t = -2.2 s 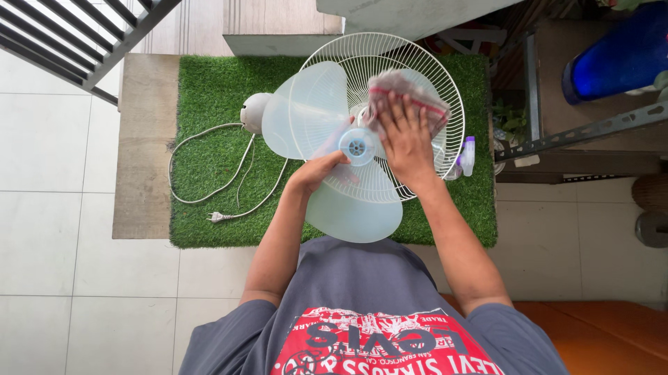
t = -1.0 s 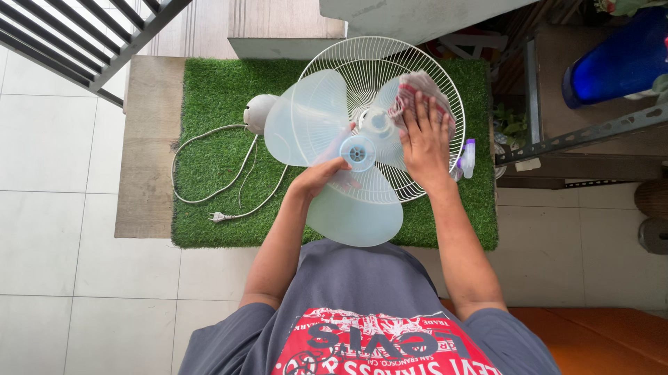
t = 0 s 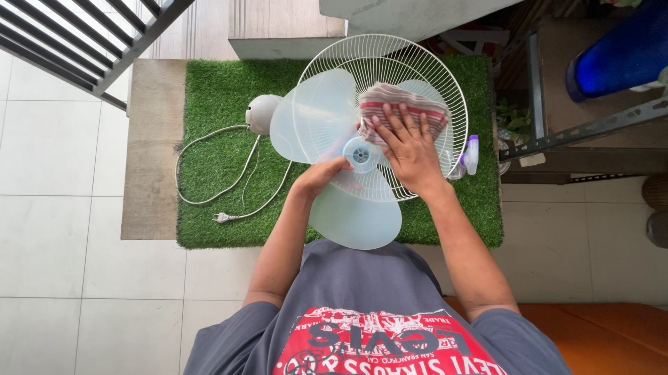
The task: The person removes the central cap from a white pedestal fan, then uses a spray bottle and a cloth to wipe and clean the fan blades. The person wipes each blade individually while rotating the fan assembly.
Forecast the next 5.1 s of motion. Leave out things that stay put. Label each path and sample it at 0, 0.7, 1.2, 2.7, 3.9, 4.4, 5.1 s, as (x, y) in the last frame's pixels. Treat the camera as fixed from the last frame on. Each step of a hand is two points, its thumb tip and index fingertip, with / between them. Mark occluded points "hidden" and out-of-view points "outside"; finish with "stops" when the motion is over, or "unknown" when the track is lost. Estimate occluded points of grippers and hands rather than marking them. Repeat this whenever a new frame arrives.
red and white striped cloth: (402, 111) (408, 120) (415, 113) (414, 136) (415, 103) (443, 83) (425, 98)
left hand: (348, 166)/(355, 127) (346, 161)/(348, 119) (348, 160)/(351, 119) (342, 161)/(345, 117) (342, 163)/(344, 115) (349, 170)/(353, 118) (336, 167)/(346, 116)
right hand: (383, 145)/(375, 119) (386, 151)/(383, 123) (386, 142)/(391, 113) (397, 161)/(397, 141) (395, 131)/(400, 107) (415, 104)/(432, 76) (423, 101)/(418, 77)

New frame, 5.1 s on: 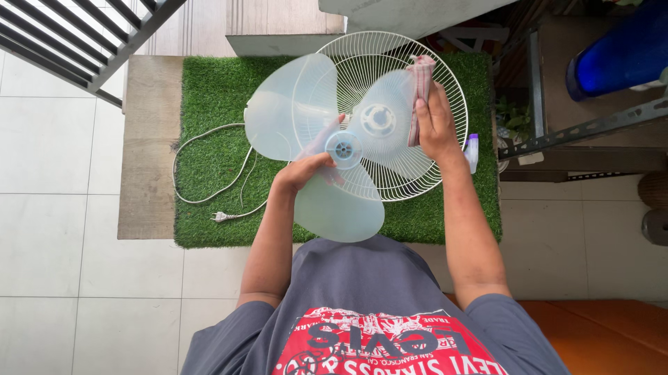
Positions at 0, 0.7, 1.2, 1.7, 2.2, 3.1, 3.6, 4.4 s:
translucent blue three-blade fan propeller: (343, 150) (335, 145) (332, 146) (339, 160) (345, 166) (339, 159) (346, 165) (348, 157)
red and white striped cloth: (421, 96) (419, 127) (420, 128) (410, 122) (413, 130) (409, 102) (413, 120) (390, 125)
left hand: (331, 166)/(341, 114) (323, 158)/(334, 114) (329, 138)/(335, 123) (336, 151)/(341, 142) (340, 157)/(344, 149) (334, 151)/(335, 141) (342, 157)/(346, 147) (344, 152)/(346, 136)
right hand: (419, 98)/(414, 74) (436, 121)/(425, 99) (442, 121)/(424, 104) (431, 120)/(416, 104) (426, 124)/(411, 115) (398, 123)/(393, 95) (393, 150)/(387, 127) (380, 153)/(380, 129)

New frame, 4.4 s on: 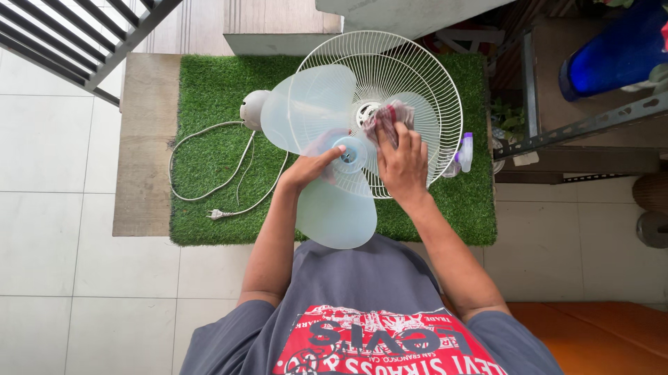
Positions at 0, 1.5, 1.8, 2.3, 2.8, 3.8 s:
translucent blue three-blade fan propeller: (349, 154) (356, 146) (349, 139) (356, 141) (362, 127) (357, 143)
red and white striped cloth: (390, 123) (404, 108) (425, 112) (403, 102) (406, 101) (399, 108)
left hand: (344, 149)/(347, 134) (350, 141)/(351, 125) (342, 135)/(346, 118) (349, 137)/(352, 121) (360, 122)/(359, 105) (356, 144)/(350, 124)
right hand: (380, 151)/(381, 127) (388, 128)/(395, 104) (404, 126)/(414, 107) (383, 123)/(396, 94) (384, 122)/(400, 92) (379, 127)/(391, 100)

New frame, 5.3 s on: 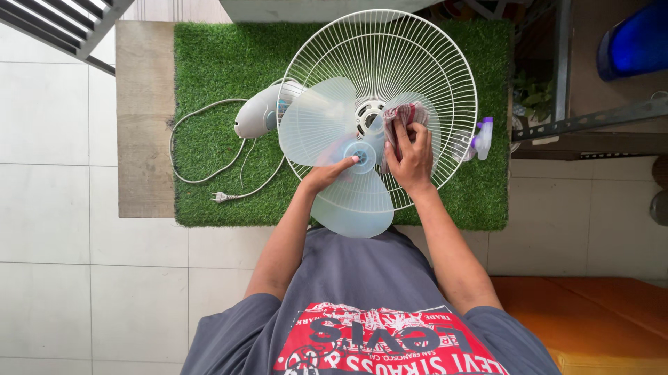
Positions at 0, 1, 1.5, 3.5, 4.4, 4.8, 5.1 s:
translucent blue three-blade fan propeller: (359, 157) (354, 167) (351, 149) (312, 71) (356, 120) (350, 129) (347, 133)
red and white striped cloth: (406, 123) (399, 155) (396, 136) (359, 40) (404, 95) (421, 90) (401, 105)
white fan body with wire grille: (373, 117) (371, 130) (370, 110) (366, 68) stops
left hand: (357, 159)/(355, 136) (352, 167)/(352, 144) (348, 149)/(347, 126) (311, 73)/(304, 47) (353, 119)/(351, 96) (346, 130)/(344, 105) (343, 133)/(341, 110)
right hand: (387, 145)/(396, 119) (453, 100)/(452, 107) (449, 58)/(449, 73) unknown

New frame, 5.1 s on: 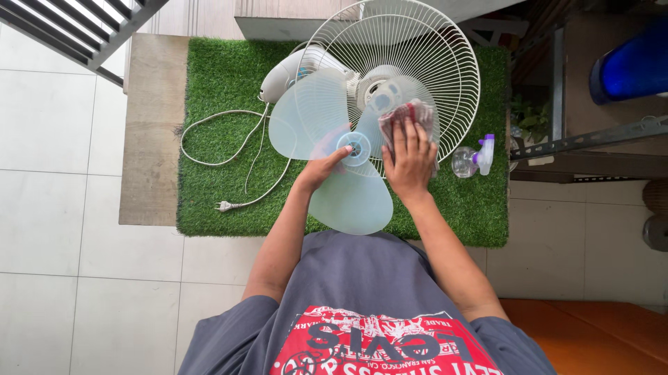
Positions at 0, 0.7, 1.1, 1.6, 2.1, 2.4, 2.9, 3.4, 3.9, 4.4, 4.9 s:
translucent blue three-blade fan propeller: (354, 149) (352, 150) (348, 147) (351, 151) (342, 150) (345, 151) (344, 149) (348, 152) (348, 160) (345, 182) (344, 175)
red and white striped cloth: (409, 124) (399, 127) (419, 104) (386, 123) (416, 130) (400, 127) (413, 116) (399, 118) (402, 149) (395, 159) (384, 155)
left hand: (350, 150)/(349, 126) (349, 151)/(347, 125) (345, 147)/(343, 122) (348, 151)/(346, 126) (340, 152)/(338, 127) (343, 153)/(341, 128) (342, 151)/(340, 125) (346, 155)/(343, 133) (346, 161)/(345, 140) (344, 183)/(342, 167) (342, 181)/(337, 171)
right hand: (383, 146)/(399, 121) (386, 146)/(391, 127) (399, 122)/(407, 102) (374, 147)/(377, 126) (397, 143)/(406, 126) (382, 146)/(387, 126) (392, 134)/(401, 115) (383, 137)/(389, 119) (386, 165)/(391, 147) (382, 173)/(386, 156) (376, 172)/(375, 157)

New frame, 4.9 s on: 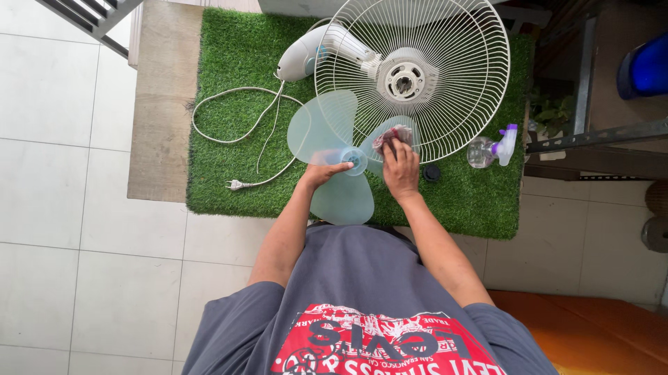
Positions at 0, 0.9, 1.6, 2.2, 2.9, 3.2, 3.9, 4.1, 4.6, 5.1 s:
red and white striped cloth: (395, 142) (390, 143) (385, 148) (378, 163) (381, 166) (399, 146) (400, 137) (401, 152) (392, 126) (409, 142)
left hand: (351, 167)/(345, 157) (345, 187)/(329, 164) (343, 187)/(353, 161) (346, 179)/(344, 146) (346, 178)/(344, 146) (346, 178)/(344, 146) (354, 173)/(349, 141) stops
right hand: (385, 160)/(386, 144) (386, 158)/(384, 142) (382, 161)/(379, 146) (379, 175)/(372, 160) (379, 183)/(372, 165) (391, 160)/(389, 141) (390, 151)/(393, 132) (391, 163)/(395, 145) (386, 144)/(385, 123) (400, 156)/(403, 136)

